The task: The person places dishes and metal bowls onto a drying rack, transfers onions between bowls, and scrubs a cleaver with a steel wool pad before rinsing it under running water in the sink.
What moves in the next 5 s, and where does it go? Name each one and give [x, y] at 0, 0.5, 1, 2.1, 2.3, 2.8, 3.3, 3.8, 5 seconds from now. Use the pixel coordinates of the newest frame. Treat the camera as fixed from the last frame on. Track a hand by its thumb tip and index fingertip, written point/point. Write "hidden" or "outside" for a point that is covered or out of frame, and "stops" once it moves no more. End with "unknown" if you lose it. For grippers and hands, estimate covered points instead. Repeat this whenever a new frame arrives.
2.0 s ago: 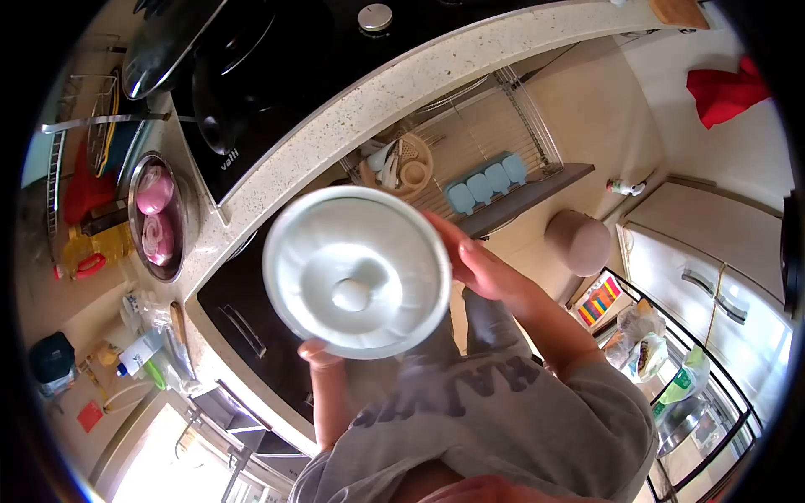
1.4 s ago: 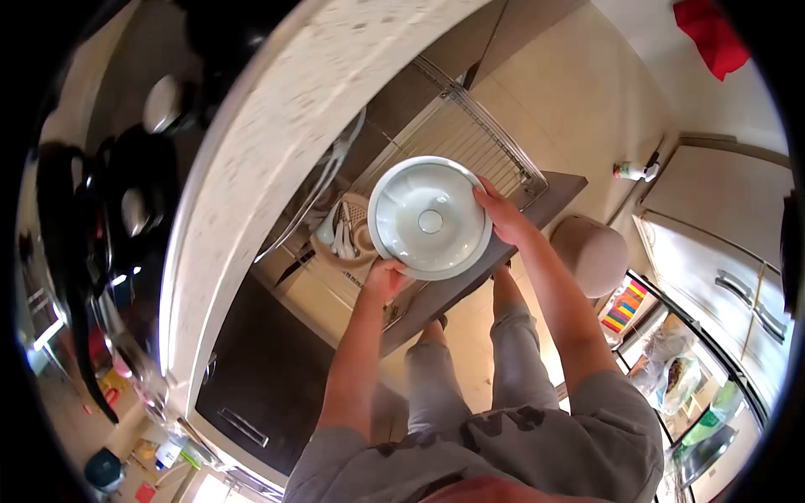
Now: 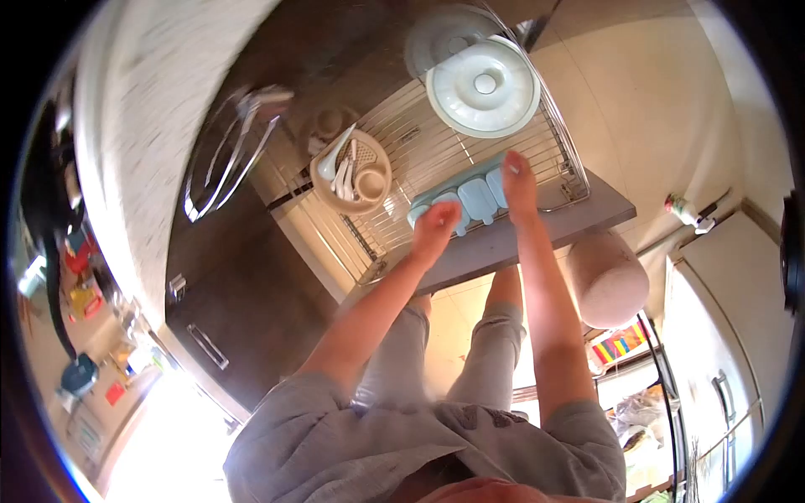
stack of steel bowls: hidden hidden outside outside outside [275, 502] outside outside outside
left hand: [456, 213]/[457, 210] [320, 393]/[319, 384] [297, 477]/[298, 471] outside outside [296, 498]/[289, 489] outside/[283, 498] outside/[286, 499] outside
right hand: [502, 163]/[508, 153] [408, 320]/[411, 303] [394, 369]/[397, 353] [289, 501]/[292, 490] [267, 493]/[272, 484] [260, 485]/[264, 477] [266, 480]/[271, 482] [273, 481]/[275, 480] [259, 483]/[264, 486]

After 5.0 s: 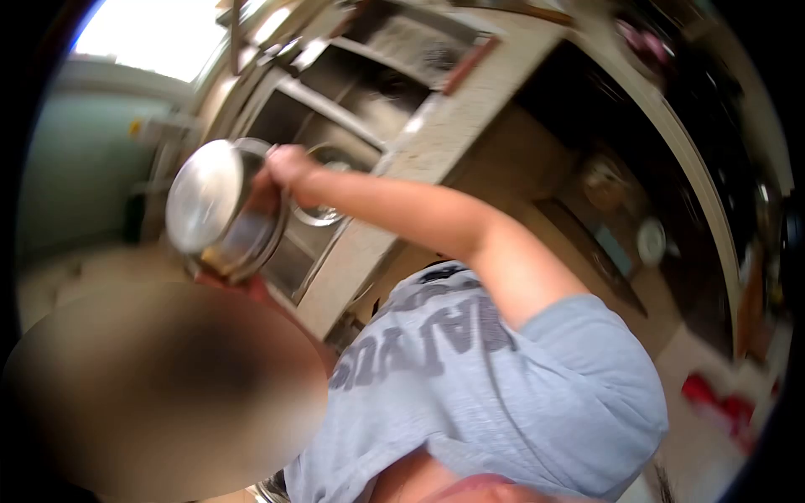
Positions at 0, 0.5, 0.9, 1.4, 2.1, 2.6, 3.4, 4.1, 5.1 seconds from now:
stack of steel bowls: [226, 210] [214, 212] [216, 207] [209, 194] [176, 232] [179, 223] [304, 213] [675, 252] [669, 285]
blue seasoning box set: [614, 250] [614, 250] [614, 250] [614, 250] [614, 250] [614, 250] [614, 250] [614, 250] [636, 249]
left hand: [198, 281]/[200, 254] [192, 249]/[198, 233] [184, 231]/[189, 223] [171, 215]/[175, 207] [164, 268]/[166, 253] [152, 242]/[153, 241] [248, 263]/[231, 237] [626, 215]/[626, 213] [625, 254]/[630, 246]
right hand: [264, 158]/[256, 173] [261, 146]/[253, 158] [273, 156]/[264, 167] [278, 152]/[272, 160] [226, 162]/[218, 172] [249, 161]/[239, 175] [359, 142]/[340, 164] [685, 263]/[675, 254] [671, 311]/[664, 306]

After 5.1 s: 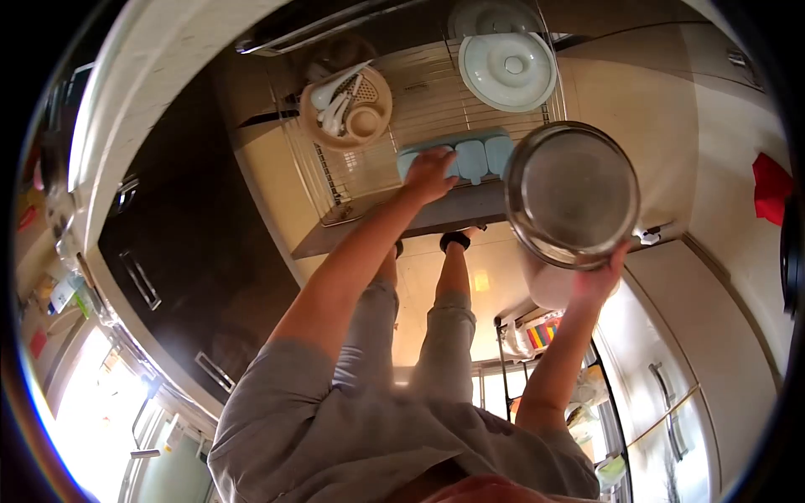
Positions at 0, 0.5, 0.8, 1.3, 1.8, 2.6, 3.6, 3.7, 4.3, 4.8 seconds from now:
pale ceramic lidded pot: [508, 70] [508, 70] [508, 70] [508, 70] [508, 70] [489, 65] [433, 71] stops
stack of steel bowls: [572, 195] [587, 197] [571, 197] [502, 165] [461, 151] hidden [506, 127] [513, 128] [509, 122] [511, 119]
blue seasoning box set: [458, 158] [453, 160] [408, 170] [370, 178] [384, 168] stops
left hand: [455, 178]/[455, 152] [512, 167]/[509, 150] [478, 171]/[470, 157] [446, 138]/[436, 144] [401, 125]/[418, 132] unknown
right hand: [628, 239]/[610, 220] [637, 239]/[627, 219] [626, 234]/[613, 214] [562, 173]/[546, 159] [505, 121]/[486, 129] [523, 88]/[522, 84] [551, 112]/[532, 119] [554, 116]/[537, 120] [546, 111]/[532, 116] [549, 112]/[537, 124]

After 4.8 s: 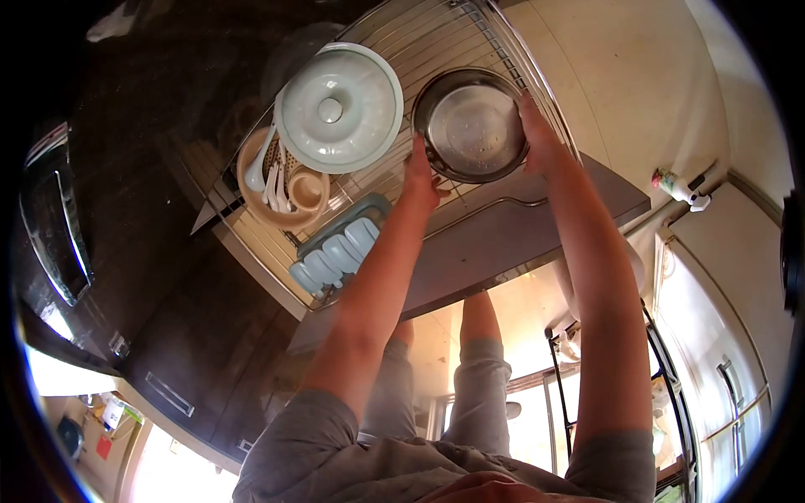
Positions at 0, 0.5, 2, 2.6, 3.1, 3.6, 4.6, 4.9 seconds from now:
stack of steel bowls: [472, 126] [477, 105] [442, 66] [442, 66] hidden hidden hidden hidden
pull-out drawer with wire rack: [434, 201] [434, 201] [434, 201] [395, 173] [320, 134] [302, 125] [300, 107] [300, 107]
left hand: [418, 133]/[427, 146] [421, 128]/[437, 132] [378, 340]/[389, 333] [317, 315]/[331, 302] [278, 352]/[281, 318] [294, 426]/[296, 407] [369, 466]/[373, 469] [311, 433]/[318, 436]
right hand: [523, 93]/[515, 113] [488, 107]/[530, 109] [455, 319]/[458, 322] [407, 287]/[428, 245] [284, 231]/[303, 175] [261, 154]/[261, 130] [518, 385]/[524, 367] outside/[263, 486]

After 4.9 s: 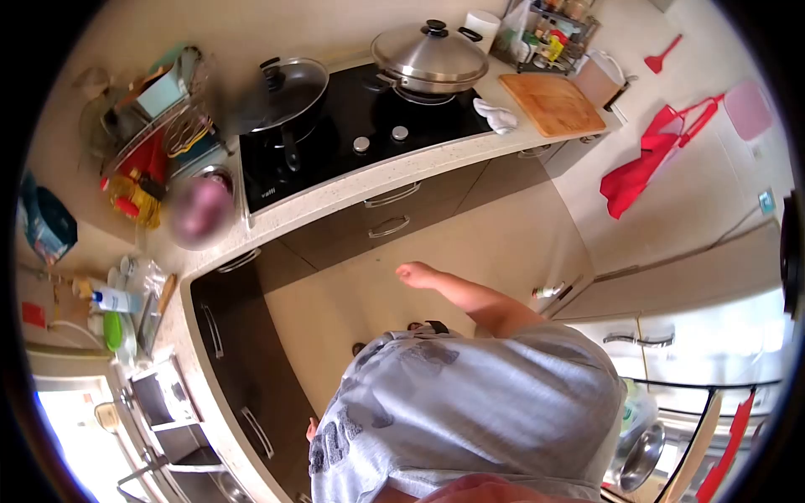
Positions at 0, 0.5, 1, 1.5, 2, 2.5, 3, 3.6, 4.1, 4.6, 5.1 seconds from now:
left hand: [314, 416]/[320, 421] [294, 399]/[295, 404] [255, 375]/[256, 376] [207, 338]/[208, 339] [198, 338]/[199, 338] [185, 338]/[185, 335] [192, 229]/[178, 203] [186, 223]/[187, 199] [204, 222]/[205, 216] [385, 279]/[388, 268] [390, 284]/[390, 277]
right hand: [404, 277]/[399, 272] [449, 307]/[449, 309] [319, 284]/[317, 280] [202, 232]/[177, 224] [186, 230]/[182, 206] [184, 219]/[180, 205] [198, 227]/[192, 202] [200, 219]/[199, 210] [275, 258]/[278, 253] [411, 248]/[415, 246] [393, 228]/[397, 231]

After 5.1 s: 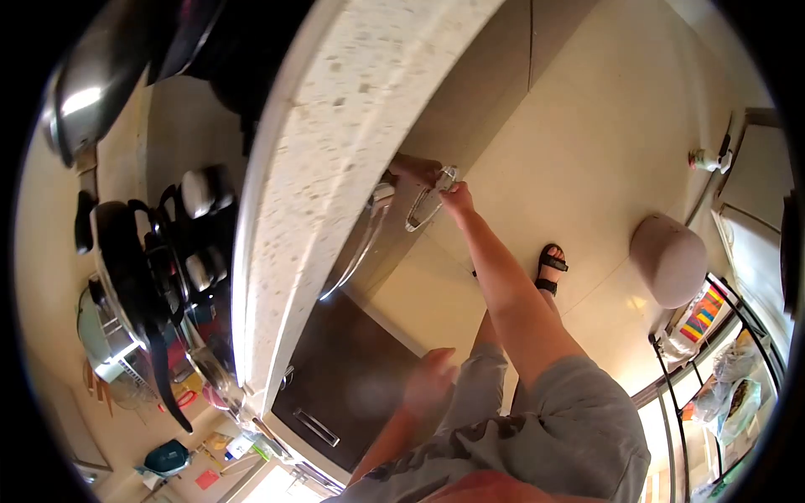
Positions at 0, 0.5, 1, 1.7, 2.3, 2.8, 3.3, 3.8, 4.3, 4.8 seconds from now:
stack of steel bowls: hidden hidden [491, 116] [503, 125] [507, 132] [539, 173] [536, 179] [531, 182] [533, 183] [542, 182]
pull-out drawer with wire rack: [425, 199] [459, 184] [509, 213] [522, 220] stops
left hand: [453, 368]/[451, 351] [447, 298]/[446, 281] [456, 247]/[450, 239] [487, 115]/[467, 103] [491, 107]/[475, 111] [523, 144]/[513, 154] [524, 166]/[501, 156] [524, 178]/[503, 167] [523, 175]/[501, 170] [543, 169]/[544, 154]
right hand: [439, 192]/[449, 189] [461, 211]/[472, 208] [527, 264]/[533, 257] [585, 244]/[592, 230] [541, 136]/[539, 140] [566, 188]/[571, 191] [566, 176]/[574, 179] [564, 174]/[572, 184] [566, 172]/[571, 176] [569, 181]/[571, 183]

